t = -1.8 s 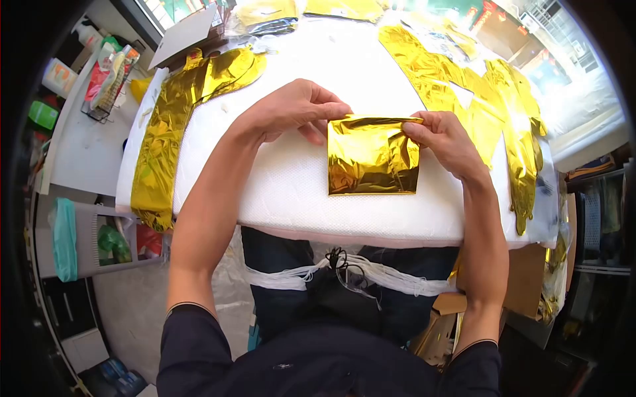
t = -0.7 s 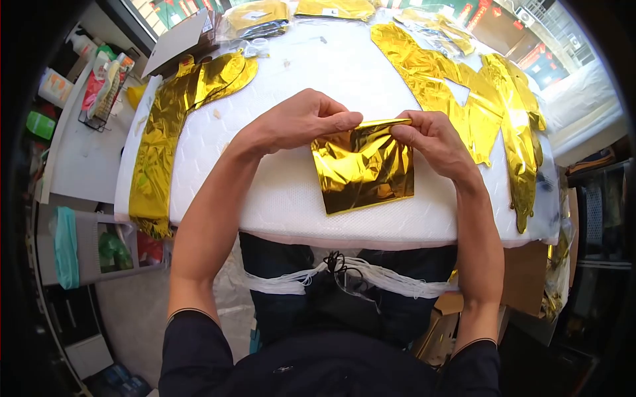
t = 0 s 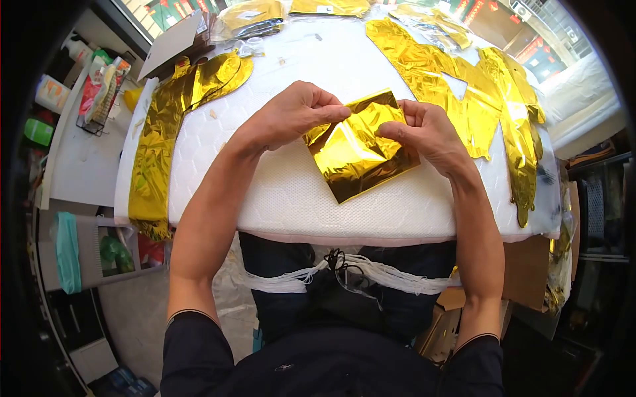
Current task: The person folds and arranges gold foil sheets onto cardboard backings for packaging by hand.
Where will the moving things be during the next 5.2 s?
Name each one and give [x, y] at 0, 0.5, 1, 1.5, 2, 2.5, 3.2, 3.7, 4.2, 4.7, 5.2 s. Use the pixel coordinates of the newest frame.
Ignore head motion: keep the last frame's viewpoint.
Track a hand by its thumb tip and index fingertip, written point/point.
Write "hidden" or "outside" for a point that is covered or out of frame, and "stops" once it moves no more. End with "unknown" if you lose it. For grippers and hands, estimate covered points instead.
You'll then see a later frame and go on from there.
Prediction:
folded gold foil sheet: [360, 147] [367, 146] [369, 147] [368, 146] [361, 123] [365, 128] [370, 139] [368, 139] [367, 148] [366, 172] [344, 160]
left hand: [351, 115]/[343, 128] [347, 148]/[352, 134] [351, 127]/[352, 127] [355, 127]/[359, 119] [344, 97]/[345, 106] [350, 103]/[349, 110] [357, 108]/[351, 120] [355, 109]/[350, 120] [360, 118]/[356, 126] [362, 144]/[355, 151] [352, 129]/[347, 140]
right hand: [378, 124]/[375, 120] [382, 128]/[385, 126] [384, 125]/[385, 127] [383, 127]/[387, 127] [398, 100]/[396, 82] [401, 97]/[394, 98] [405, 95]/[400, 98] [399, 98]/[394, 94] [400, 104]/[396, 100] [386, 121]/[385, 121] [357, 188]/[349, 132]

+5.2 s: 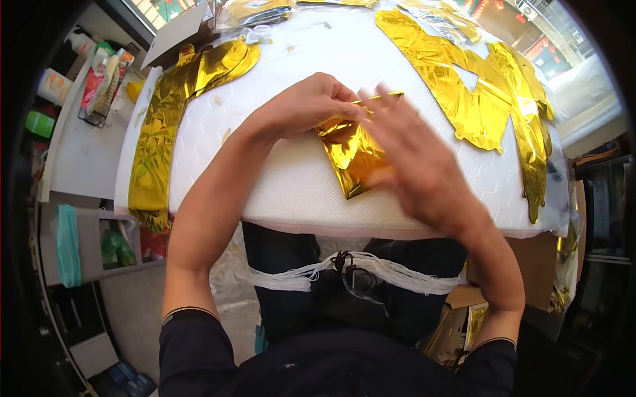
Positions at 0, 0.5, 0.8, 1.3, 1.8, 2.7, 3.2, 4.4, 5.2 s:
folded gold foil sheet: [356, 147] [372, 141] [372, 139] [441, 195] [443, 254] [408, 276] [399, 272] [388, 263] [429, 151]
left hand: [364, 114]/[359, 126] [364, 114]/[363, 120] [363, 115]/[355, 122] [410, 165]/[413, 169] [414, 241]/[419, 236] [398, 245]/[405, 220] [393, 241]/[387, 233] [348, 239]/[346, 197] [183, 42]/[168, 42]
right hand: [371, 174]/[364, 114] [343, 243]/[342, 164] [354, 232]/[352, 171] [476, 218]/[442, 185] [446, 253]/[442, 231] [408, 275]/[405, 245] [399, 271]/[395, 242] [393, 252]/[389, 236] [437, 143]/[435, 137]

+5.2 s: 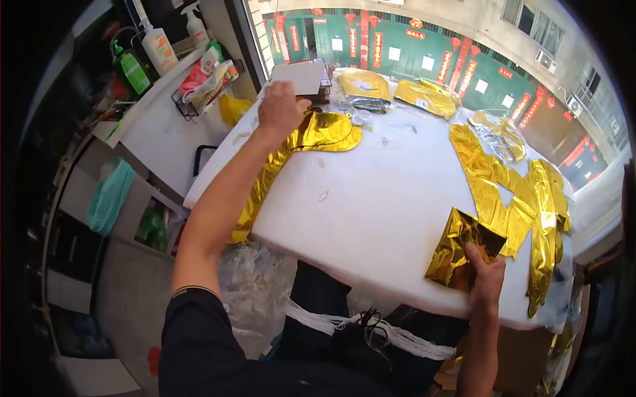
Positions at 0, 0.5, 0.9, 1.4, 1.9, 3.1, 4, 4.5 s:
folded gold foil sheet: [463, 250] [458, 251] [459, 252] [458, 253] [458, 252] [459, 251] [518, 263] [511, 272]
grey cardboard backing card: [300, 77] [294, 81] [293, 81] [291, 82] [293, 82] [300, 67] [406, 255] [409, 251]
left hand: [308, 100]/[294, 91] [265, 88]/[255, 94] [270, 78]/[261, 75] [268, 78]/[263, 73] [265, 80]/[259, 84] [273, 51]/[274, 49] [413, 264]/[423, 238] [400, 295]/[411, 276]
right hand: [470, 245]/[469, 241] [466, 248]/[464, 249] [464, 253]/[465, 250] [464, 254]/[464, 250] [463, 251]/[463, 249] [465, 251]/[464, 252] [522, 266]/[526, 254] [516, 273]/[518, 262]

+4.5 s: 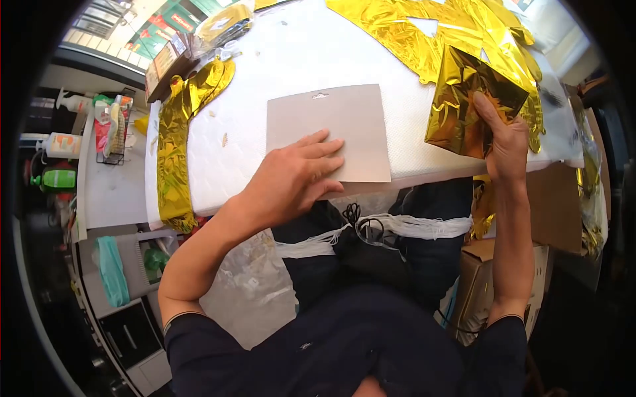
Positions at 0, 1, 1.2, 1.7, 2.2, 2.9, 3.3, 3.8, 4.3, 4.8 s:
folded gold foil sheet: [472, 102] [466, 113] [466, 114] [468, 119] [467, 122] [471, 120] [469, 116] [461, 112] stops
grey cardboard backing card: [328, 137] [328, 137] [328, 135] [328, 131] [328, 133] [335, 99] [299, 27] [266, 45] [312, 64] [326, 121]
left hand: [336, 189]/[336, 163] [325, 183]/[336, 167] [324, 181]/[337, 166] [307, 149]/[341, 143] [309, 103]/[297, 90] [276, 55]/[270, 55] [280, 61]/[284, 76] [274, 70]/[280, 79] [282, 72]/[291, 91] [274, 130]/[277, 113]
right hand: [479, 101]/[476, 86] [471, 111]/[468, 95] unknown

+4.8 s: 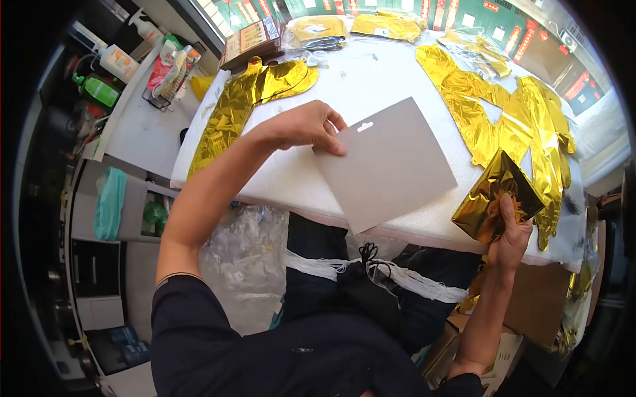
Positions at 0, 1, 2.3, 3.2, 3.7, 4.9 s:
folded gold foil sheet: [496, 197] [496, 200] [495, 205] [493, 200] [474, 180] [417, 173]
grey cardboard backing card: [385, 164] [398, 141] [399, 145] [400, 146] [418, 166] [415, 178]
small white string coil: hidden hidden [303, 29] [399, 138] [421, 166] hidden
left hand: [341, 154]/[346, 139] [360, 106]/[356, 109] [304, 25]/[303, 32] [385, 123]/[371, 108] [386, 155]/[374, 154] [398, 167]/[396, 161]
right hand: [505, 200]/[508, 189] [506, 200]/[507, 193] [504, 207]/[506, 201] [500, 200]/[499, 191] [481, 174]/[477, 167] [417, 161]/[420, 165]

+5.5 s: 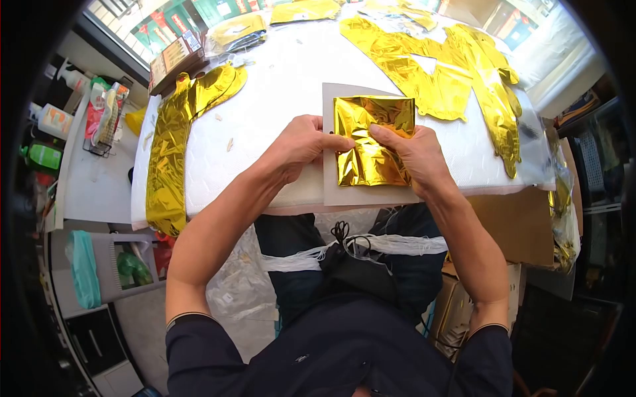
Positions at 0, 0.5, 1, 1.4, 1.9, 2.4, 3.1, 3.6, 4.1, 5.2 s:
folded gold foil sheet: [374, 141] [372, 143] [369, 137] [375, 147] [402, 167] [412, 181] [488, 213] [529, 241] [530, 240] [495, 202]
grey cardboard backing card: [371, 145] [370, 149] [372, 143] [375, 149] [402, 168] [411, 181] [483, 212] [524, 242] [525, 240] [491, 203]
clear plastic packaging bag: [534, 154] [534, 154] [534, 154] [534, 154] [534, 154] [534, 154] [534, 154] [538, 156] [537, 159] [345, 151]
left hand: [356, 144]/[349, 139] [352, 146]/[352, 135] [347, 143]/[353, 131] [356, 150]/[357, 137] [384, 170]/[382, 143] [386, 213]/[401, 149] [467, 190]/[487, 160] [536, 164]/[532, 160] [543, 150]/[541, 151] [381, 177]/[367, 173]
right hand: [373, 127]/[372, 130] [384, 133]/[378, 136] [433, 127]/[426, 125] [435, 135]/[437, 123] [419, 178]/[418, 168] [430, 190]/[425, 178] [491, 226]/[491, 211] [532, 252]/[533, 244] [533, 252]/[534, 243] [504, 218]/[512, 200]

